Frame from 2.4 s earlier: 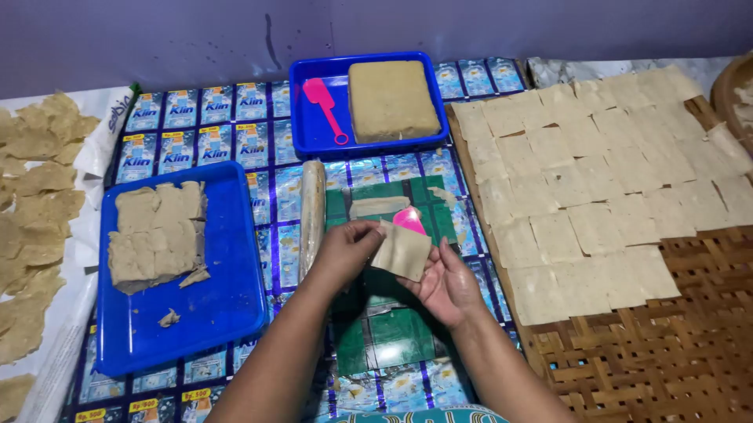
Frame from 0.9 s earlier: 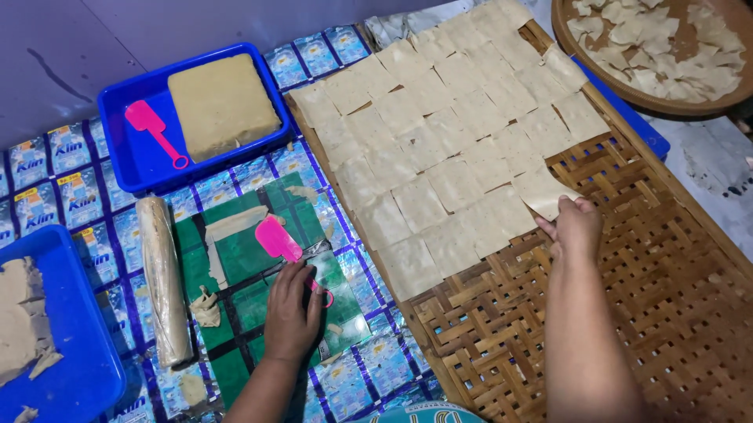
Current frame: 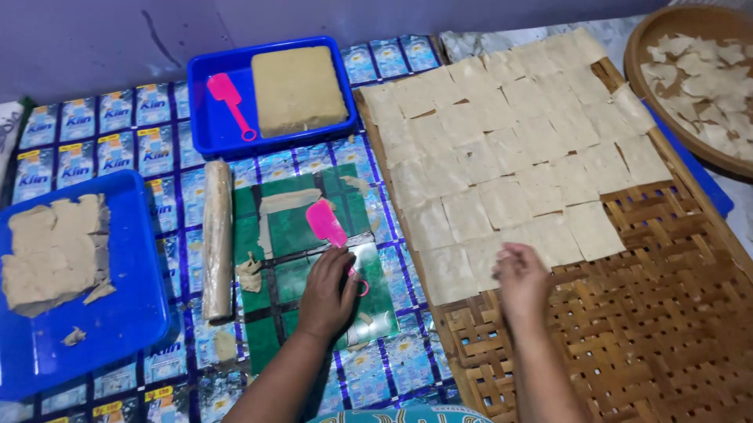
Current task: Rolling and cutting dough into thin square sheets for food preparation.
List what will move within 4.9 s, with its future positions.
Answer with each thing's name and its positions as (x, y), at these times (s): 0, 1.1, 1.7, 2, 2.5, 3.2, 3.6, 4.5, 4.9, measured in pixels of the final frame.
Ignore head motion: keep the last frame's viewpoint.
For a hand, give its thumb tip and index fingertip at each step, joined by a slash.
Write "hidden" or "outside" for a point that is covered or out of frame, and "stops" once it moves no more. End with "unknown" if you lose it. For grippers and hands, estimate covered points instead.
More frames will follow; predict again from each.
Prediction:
pink plastic spatula: (334, 237) (151, 304) (101, 260) (95, 259) (112, 269) (3, 319) (248, 227) (287, 184) (257, 292)
chunk of beige dough: (73, 270) (73, 270) (73, 270) (73, 270) (73, 270) (14, 299) (181, 245) (289, 201) (271, 192)
left hand: (358, 275)/(354, 255) (101, 363)/(86, 347) (112, 361)/(123, 359) (101, 363)/(109, 363) (68, 349)/(72, 330) outside (188, 260)/(174, 237) (294, 217)/(304, 195) (241, 199)/(239, 176)
right hand: (508, 258)/(508, 247) (187, 317)/(191, 300) (128, 248)/(152, 240) (124, 265)/(146, 258) (135, 275)/(153, 271) (52, 328)/(77, 323) (263, 246)/(264, 246) (312, 207)/(313, 207) (287, 293)/(294, 294)

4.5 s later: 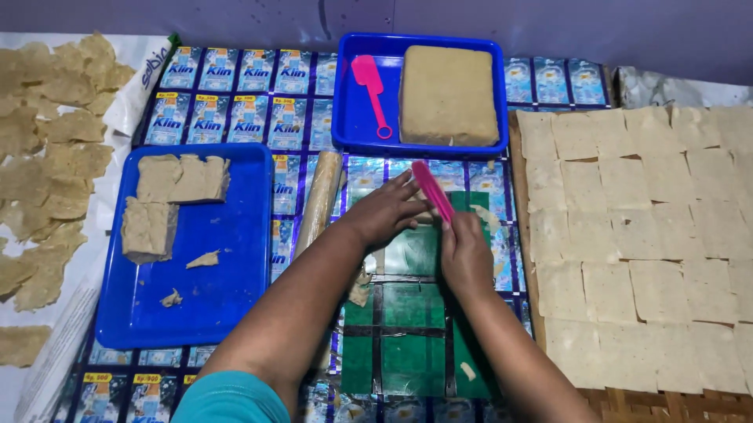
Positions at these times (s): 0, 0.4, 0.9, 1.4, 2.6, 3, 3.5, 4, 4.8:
pink plastic spatula: (437, 197) (374, 297) (412, 236) (394, 363) stops
plastic-wrapped rolling pin: (316, 211) (316, 211) (315, 215) (367, 254) (413, 221) (412, 224) (407, 225) (406, 235) (411, 245)
small lump of dough scraps: (360, 290) (354, 279) (383, 217) (380, 218) hidden hidden hidden hidden hidden
left hand: (420, 226)/(436, 207) (379, 197)/(382, 172) (325, 254)/(304, 214) (349, 282)/(355, 236) (382, 191)/(370, 204) (377, 194)/(367, 205) (365, 176)/(359, 181) (366, 206)/(362, 201) (377, 261)/(368, 227)
right hand: (447, 225)/(445, 223) (397, 304)/(403, 306) (431, 253)/(440, 256) (456, 289)/(459, 270) (447, 196)/(457, 207) (449, 198)/(456, 209) (444, 175)/(456, 148) (435, 208)/(446, 176) (441, 261)/(455, 232)

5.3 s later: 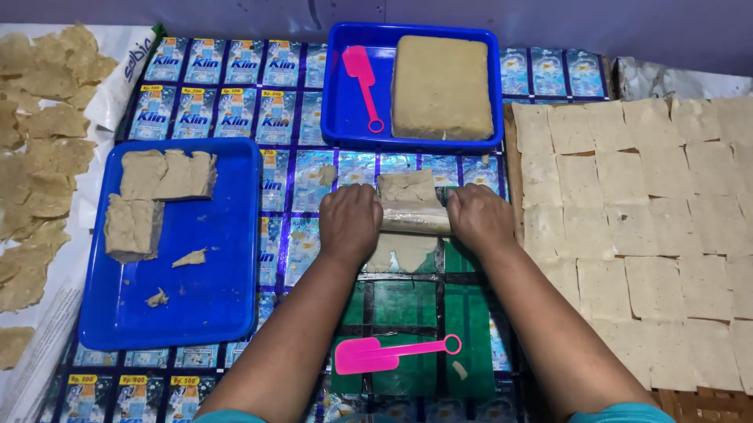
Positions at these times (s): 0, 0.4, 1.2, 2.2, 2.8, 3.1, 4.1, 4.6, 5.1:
plastic-wrapped rolling pin: (413, 220) (409, 234) (408, 243) (407, 278) (409, 233) (407, 264) (399, 286) (403, 281) (413, 226)
left hand: (378, 201)/(370, 202) (371, 215)/(366, 218) (363, 215)/(362, 177) (371, 275)/(364, 241) (372, 198)/(360, 170) (372, 255)/(369, 233) (366, 274)/(367, 262) (373, 265)/(365, 242) (389, 161)/(367, 128)
right hand: (449, 195)/(459, 205) (447, 209)/(457, 221) (442, 209)/(448, 178) (437, 281)/(460, 245) (440, 196)/(452, 166) (446, 245)/(452, 221) (434, 234)/(428, 232) (434, 288)/(439, 266) (451, 182)/(468, 157)

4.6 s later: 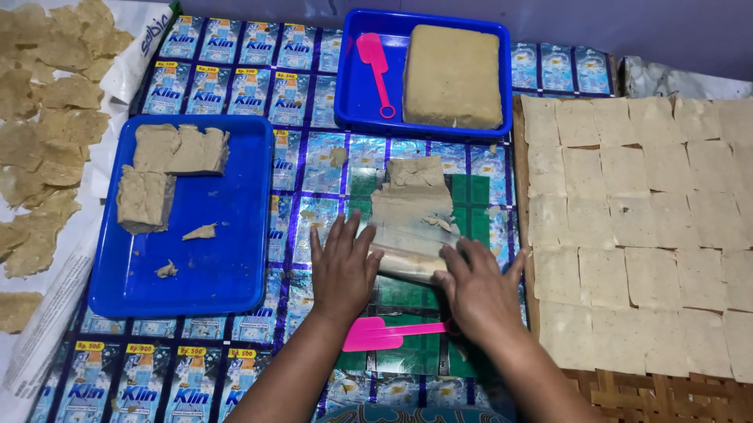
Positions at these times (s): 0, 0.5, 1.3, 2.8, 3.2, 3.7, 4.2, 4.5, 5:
plastic-wrapped rolling pin: (409, 266) (421, 213) (414, 236) (402, 210) (401, 199) (404, 244) (406, 229) (412, 201) (410, 234)
left hand: (381, 249)/(373, 227) (400, 147)/(379, 115) (388, 209)/(376, 180) (361, 181)/(352, 157) (362, 151)/(349, 122) (363, 251)/(354, 219) (377, 224)/(362, 190) (384, 159)/(363, 132) (372, 245)/(364, 213)
right hand: (440, 273)/(445, 252) (459, 171)/(476, 147) (444, 217)/(457, 186) (435, 186)/(454, 156) (430, 158)/(449, 126) (425, 265)/(446, 226) (429, 233)/(455, 198) (437, 167)/(455, 135) (382, 353)/(383, 326)

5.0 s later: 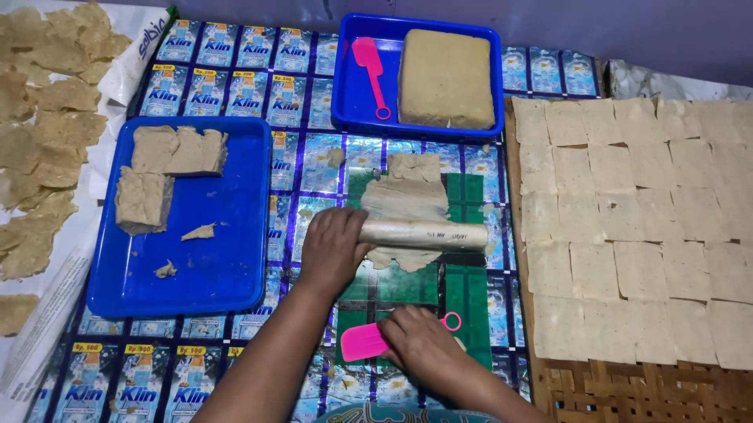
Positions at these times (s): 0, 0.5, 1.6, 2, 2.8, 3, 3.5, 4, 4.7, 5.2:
pink plastic spatula: (382, 337) (448, 286) (452, 291) (446, 280) (445, 221) (446, 204) (468, 255) (468, 251) (480, 254) (446, 252)
plastic-wrapped rolling pin: (408, 234) (327, 205) (328, 207) (330, 205) (331, 196) (333, 195) (331, 200) stops
left hand: (371, 246)/(363, 213) (321, 252)/(308, 230) (318, 253)/(308, 235) (318, 252)/(308, 233) (319, 246)/(308, 227) (320, 245)/(309, 226) (319, 248)/(309, 229) stops
right hand: (383, 353)/(382, 325) (443, 292)/(452, 289) (450, 298)/(462, 294) (444, 286)/(454, 281) (444, 229)/(456, 221) (446, 211)/(458, 206) (476, 252)/(479, 246) (472, 268)/(481, 259) (488, 255)/(489, 258) (456, 254)/(453, 255)

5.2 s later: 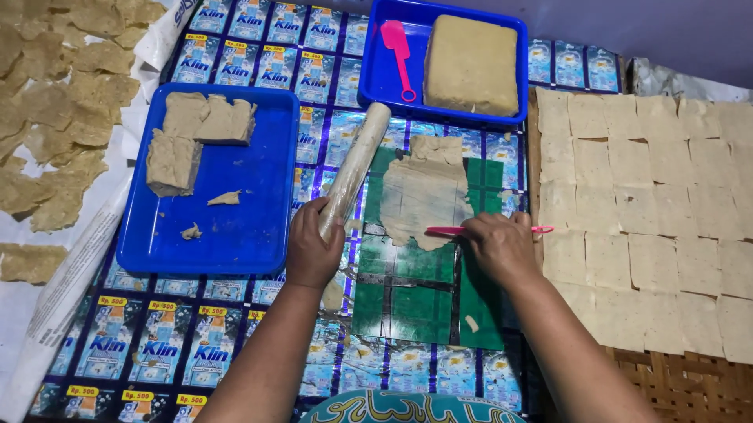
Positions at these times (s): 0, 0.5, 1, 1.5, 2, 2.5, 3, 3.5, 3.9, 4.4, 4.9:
pink plastic spatula: (462, 231) (410, 227) (500, 196) (489, 189) (446, 184) (433, 194) (405, 258) (403, 238) (409, 197) (485, 243) (482, 205)
right hand: (470, 236)/(468, 236) (416, 232)/(415, 231) (512, 201)/(509, 198) (498, 191)/(496, 194) (455, 187)/(458, 188) (436, 211)/(443, 208) (401, 274)/(411, 273) (399, 252)/(409, 249) (404, 210)/(415, 208) (495, 264)/(491, 243) (503, 219)/(487, 218)

